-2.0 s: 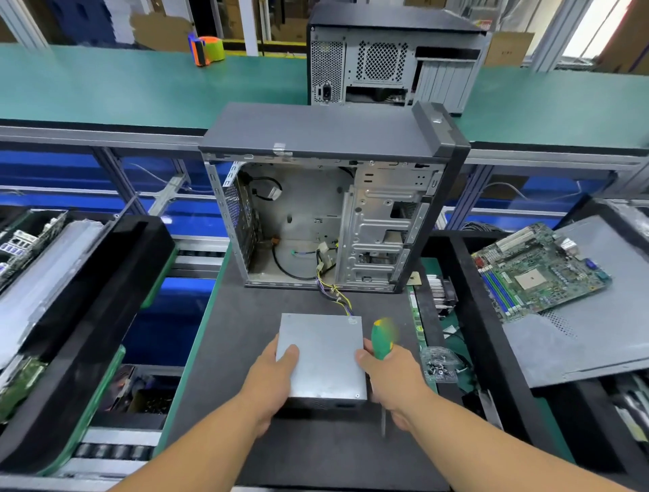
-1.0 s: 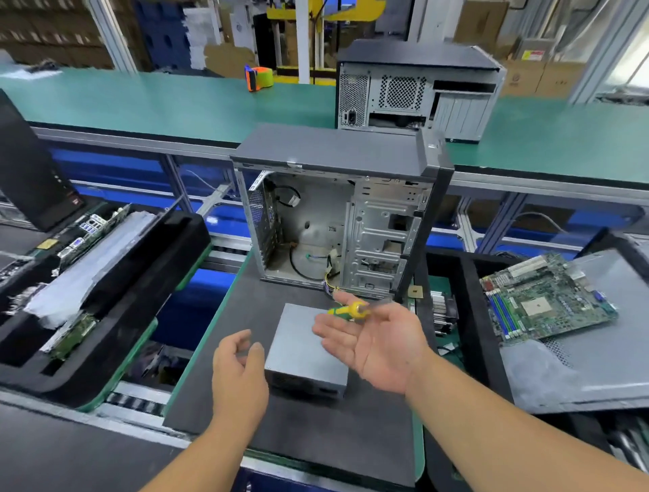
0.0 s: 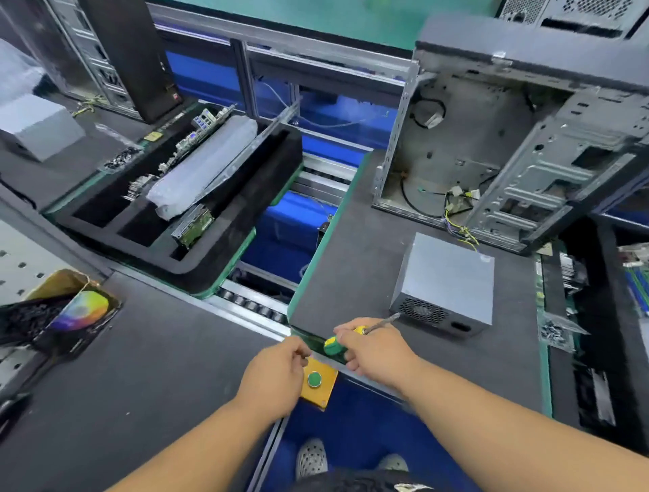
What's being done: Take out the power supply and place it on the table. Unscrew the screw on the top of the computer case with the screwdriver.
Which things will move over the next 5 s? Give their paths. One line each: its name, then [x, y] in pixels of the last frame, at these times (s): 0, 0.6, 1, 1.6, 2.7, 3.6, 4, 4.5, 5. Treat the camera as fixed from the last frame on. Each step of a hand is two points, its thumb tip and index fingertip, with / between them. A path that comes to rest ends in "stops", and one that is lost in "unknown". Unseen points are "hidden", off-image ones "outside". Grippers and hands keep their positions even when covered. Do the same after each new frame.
green and yellow screwdriver: [359, 332] [359, 348] [383, 321] outside outside outside outside outside outside
left hand: [294, 357]/[307, 356] [308, 397]/[316, 381] [336, 314]/[347, 313] outside outside outside outside outside outside
right hand: [340, 334]/[335, 336] [344, 349]/[337, 356] [361, 325]/[355, 331] outside outside outside outside outside outside

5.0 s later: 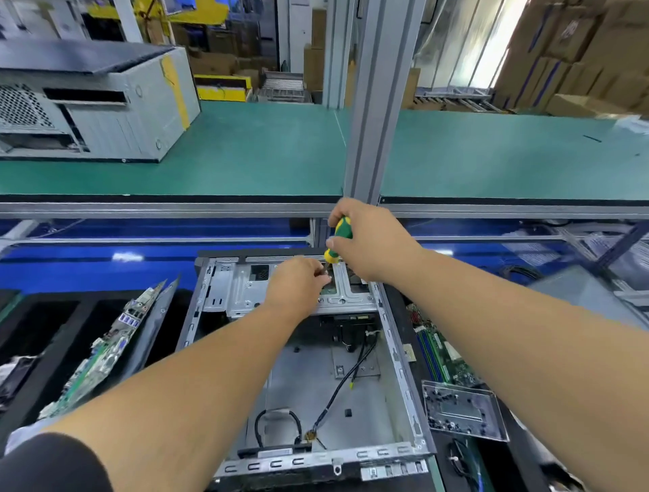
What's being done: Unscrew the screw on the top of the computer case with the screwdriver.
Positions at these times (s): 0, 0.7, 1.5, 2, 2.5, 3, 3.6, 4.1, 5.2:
green and yellow screwdriver: [335, 249] [321, 250] stops
left hand: [325, 275]/[320, 280] [325, 277]/[314, 283] [318, 270]/[324, 269] [322, 267]/[322, 270] [323, 266]/[320, 268] [322, 266]/[322, 268] [321, 268]/[322, 271] [321, 269]/[322, 271] [307, 282]/[321, 272]
right hand: [329, 238]/[332, 227] [319, 231]/[314, 225] [312, 217]/[322, 222] [301, 228]/[303, 222] [327, 226]/[312, 227] [308, 212]/[323, 217] [318, 229]/[307, 226] [319, 226]/[308, 224] [318, 221]/[316, 218]

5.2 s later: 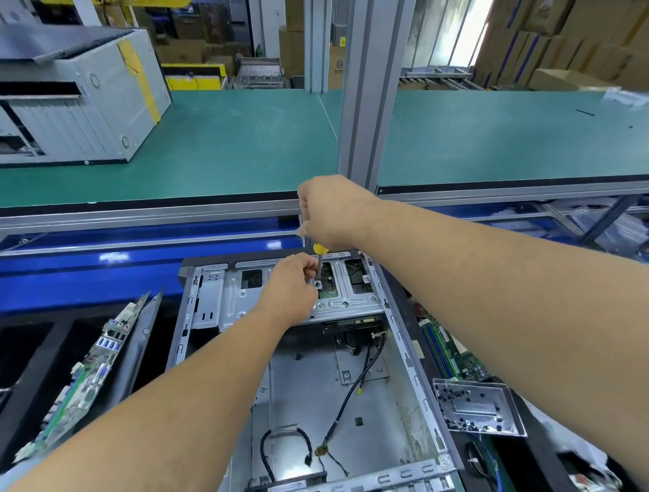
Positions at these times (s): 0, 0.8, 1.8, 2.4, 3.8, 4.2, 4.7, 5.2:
green and yellow screwdriver: [320, 249] [319, 252] [328, 245] [375, 245] [376, 244] [378, 245] stops
left hand: [304, 286]/[319, 274] [316, 280]/[324, 274] [316, 280]/[319, 285] [306, 260]/[306, 280] [310, 259]/[307, 281] [309, 261]/[307, 272] [303, 261]/[307, 268] [300, 260]/[302, 269]
right hand: [314, 220]/[311, 217] [312, 226]/[308, 221] [319, 219]/[323, 213] [371, 221]/[373, 217] [369, 212]/[372, 207] [364, 207]/[367, 207] [374, 207]/[379, 208] [372, 218]/[371, 211]

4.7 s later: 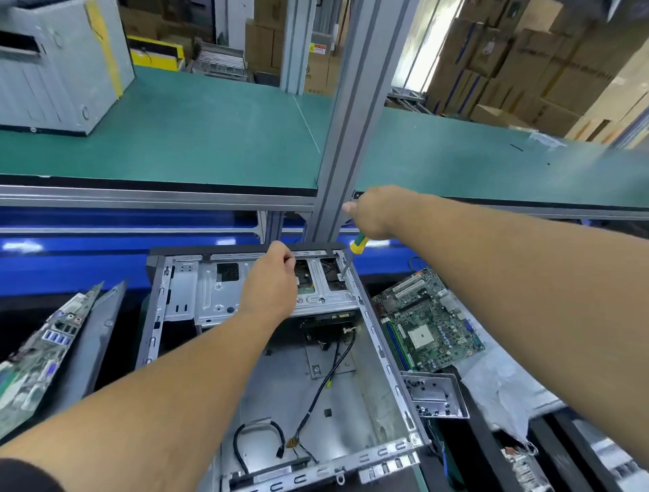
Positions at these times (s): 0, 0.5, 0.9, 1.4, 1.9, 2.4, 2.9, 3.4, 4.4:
left hand: [284, 257]/[288, 264] [281, 256]/[283, 264] [276, 258]/[280, 265] [334, 264]/[334, 268] [345, 263]/[345, 267] [349, 260]/[341, 266] [353, 258]/[338, 266] [356, 261]/[345, 266] [328, 279]/[343, 265]
right hand: [358, 210]/[361, 212] [356, 220]/[354, 214] [349, 228]/[349, 217] [352, 225]/[346, 224] [347, 213]/[347, 224] [338, 207]/[353, 213] [337, 210]/[352, 212] [343, 213]/[351, 216] [345, 220]/[351, 216]

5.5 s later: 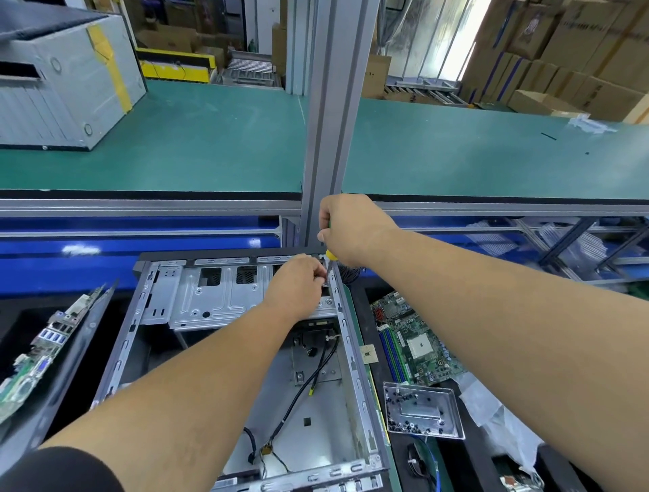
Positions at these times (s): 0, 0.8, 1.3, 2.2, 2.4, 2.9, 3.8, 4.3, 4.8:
green and yellow screwdriver: [331, 255] [330, 252] [327, 235] [273, 273] [273, 276] [276, 278] [273, 276] [277, 276] [272, 270]
left hand: [319, 275]/[325, 279] [320, 278]/[324, 279] [295, 258]/[297, 265] [273, 295]/[274, 302] [275, 294]/[272, 302] [272, 295]/[268, 304] [272, 293]/[275, 300] [272, 292]/[279, 296] [278, 287]/[275, 299]
right hand: [322, 232]/[326, 228] [322, 234]/[325, 232] [330, 208]/[327, 211] [267, 244]/[265, 247] [262, 250]/[265, 252] [260, 244]/[279, 244] [254, 247]/[268, 246] [270, 237]/[287, 245] [256, 232]/[278, 233]

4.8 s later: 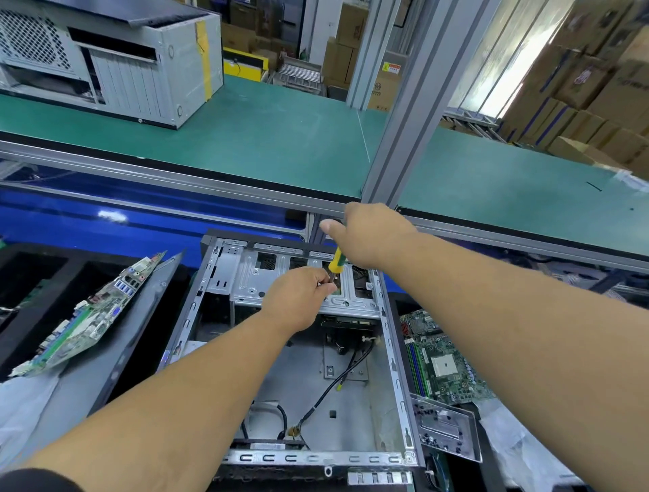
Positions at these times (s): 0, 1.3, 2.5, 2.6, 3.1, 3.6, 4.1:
left hand: [332, 282]/[328, 292] [337, 287]/[318, 294] [311, 290]/[325, 285] [311, 289]/[324, 286] [314, 287]/[326, 289] [320, 290]/[325, 293] [321, 292]/[324, 295]
right hand: [330, 227]/[347, 231] [326, 234]/[335, 239] [333, 254]/[315, 238] [327, 239]/[328, 231] [343, 236]/[338, 229] [346, 247]/[325, 236] [342, 247]/[338, 237]

